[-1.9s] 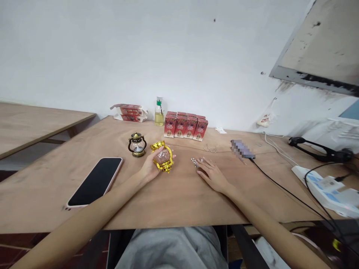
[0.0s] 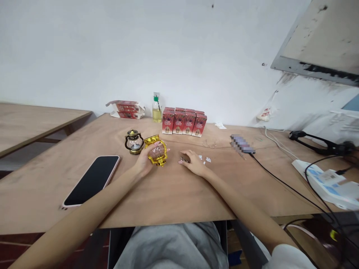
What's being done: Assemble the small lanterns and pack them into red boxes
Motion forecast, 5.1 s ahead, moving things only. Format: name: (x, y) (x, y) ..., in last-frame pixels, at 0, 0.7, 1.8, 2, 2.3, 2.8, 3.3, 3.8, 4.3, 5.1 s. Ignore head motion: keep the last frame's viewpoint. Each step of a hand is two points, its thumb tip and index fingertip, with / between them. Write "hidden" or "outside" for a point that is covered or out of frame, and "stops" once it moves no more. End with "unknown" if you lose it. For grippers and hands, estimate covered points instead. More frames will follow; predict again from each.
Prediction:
small gold lantern: (156, 152) (167, 155) stops
bunch of silver button batteries: (182, 160) hidden hidden hidden hidden hidden (193, 167) (190, 166) (192, 166) hidden
left hand: (160, 143)/(161, 143) (173, 164)/(171, 153) (169, 162)/(169, 154) (169, 162)/(169, 154) (169, 162)/(169, 154) (169, 162)/(170, 153) (169, 162)/(170, 153) (170, 164)/(170, 156) stops
right hand: (179, 162)/(179, 152) (179, 159)/(182, 158) (180, 158)/(183, 159) (180, 158)/(183, 160) (180, 158)/(183, 159) (180, 159)/(183, 161) (190, 146)/(192, 156) (191, 170)/(192, 166) (197, 171)/(196, 166) (184, 183)/(179, 163)

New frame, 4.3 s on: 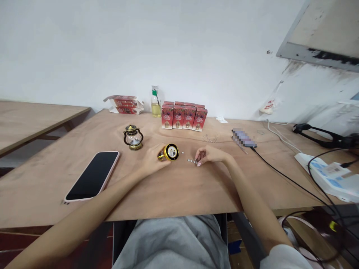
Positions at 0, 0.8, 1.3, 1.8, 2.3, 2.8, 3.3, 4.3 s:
small gold lantern: (168, 153) (168, 152) (169, 153) (171, 157) (171, 158) (173, 158) (175, 161) (176, 159)
bunch of silver button batteries: (192, 161) hidden hidden hidden (189, 191) stops
silver button battery: hidden hidden hidden hidden (203, 193) (209, 209) (184, 167) (187, 161)
left hand: (170, 159)/(169, 151) (170, 159)/(169, 152) (170, 159)/(170, 152) (172, 164)/(172, 154) (173, 166)/(172, 154) (174, 165)/(173, 154) (178, 169)/(178, 154) (179, 166)/(178, 154)
right hand: (197, 166)/(196, 161) (184, 177)/(179, 158) (194, 232)/(184, 184) (186, 224)/(183, 188) (205, 220)/(202, 197) (219, 218)/(209, 214) (191, 167)/(188, 172) (192, 168)/(187, 164)

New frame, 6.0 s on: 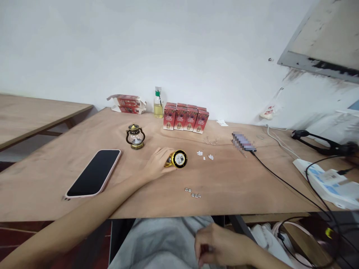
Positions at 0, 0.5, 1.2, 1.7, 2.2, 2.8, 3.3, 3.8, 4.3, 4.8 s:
small gold lantern: (177, 158) (175, 158) (174, 157) (175, 157) (176, 155) (179, 161) (178, 161) (178, 161) (179, 160) (173, 137)
silver button battery: hidden (186, 154) (179, 158) (180, 159) hidden hidden hidden hidden hidden hidden
silver button battery: (200, 196) (200, 196) (200, 196) (200, 196) (199, 194) (205, 208) (183, 164) (183, 163) (183, 162) hidden
left hand: (179, 167)/(176, 154) (179, 166)/(177, 153) (178, 164)/(175, 152) (179, 165)/(177, 153) (179, 163)/(177, 151) (181, 169)/(181, 154) (182, 169)/(181, 156) (182, 169)/(181, 156) (181, 166)/(181, 153) (174, 137)/(178, 138)
right hand: (199, 266)/(197, 263) (188, 155)/(185, 154) (184, 158)/(180, 160) (187, 162)/(180, 159) (204, 211)/(198, 192) (210, 205)/(205, 204) (186, 164)/(184, 166) (187, 164)/(186, 165) (188, 162)/(186, 163) (195, 156)/(194, 156)

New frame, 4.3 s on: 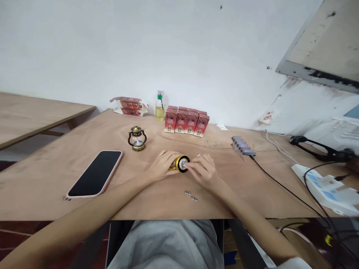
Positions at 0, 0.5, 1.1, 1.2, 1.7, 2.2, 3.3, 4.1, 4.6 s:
small gold lantern: (179, 163) (174, 140) (180, 161) (180, 161) (180, 161) (172, 152) stops
left hand: (181, 169)/(182, 156) (176, 140)/(179, 141) (183, 167)/(187, 155) (183, 166)/(187, 155) (182, 166)/(185, 154) (175, 157)/(175, 147) stops
right hand: (189, 165)/(188, 166) (196, 159)/(194, 160) (190, 166)/(187, 166) (189, 166)/(186, 166) (199, 162)/(191, 161) (189, 155)/(191, 155) (191, 152)/(193, 154) (194, 151)/(195, 151) (192, 155)/(193, 154)

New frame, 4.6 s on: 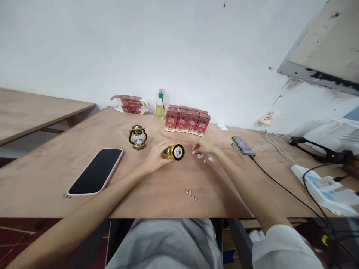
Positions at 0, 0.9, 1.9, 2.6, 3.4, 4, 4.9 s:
small gold lantern: (174, 152) (174, 152) (175, 155) (177, 158) (178, 157) (178, 158) (177, 160)
silver button battery: (196, 198) (196, 198) (196, 198) (196, 198) (196, 198) (200, 205) (183, 162)
left hand: (177, 158)/(177, 147) (177, 158)/(176, 148) (179, 160)/(178, 149) (181, 164)/(182, 154) (181, 163)/(181, 152) (182, 165)/(182, 154) (182, 166)/(183, 156)
right hand: (192, 154)/(193, 153) (190, 162)/(187, 163) (216, 219)/(208, 212) (187, 159)/(183, 162) (199, 214)/(196, 195) (207, 205)/(201, 205) (187, 162)/(182, 164)

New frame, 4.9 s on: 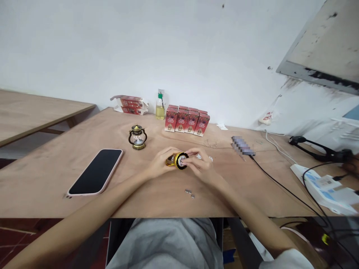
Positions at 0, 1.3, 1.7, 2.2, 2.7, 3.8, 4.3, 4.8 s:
white plastic battery cover: (199, 156) (199, 157) (194, 149) (188, 152) (192, 148) (188, 157) (185, 156) (181, 161)
left hand: (182, 166)/(182, 156) (176, 160)/(178, 151) (176, 161)/(176, 151) (179, 163)/(179, 154) (176, 161)/(177, 153) (177, 163)/(178, 154) (179, 163)/(181, 152) (182, 164)/(185, 153)
right hand: (186, 161)/(182, 163) (196, 160)/(200, 157) (193, 149)/(195, 147) (189, 153)/(191, 152) (191, 150)/(191, 156) (185, 159)/(187, 169) (188, 154)/(188, 152) (180, 158)/(181, 159)

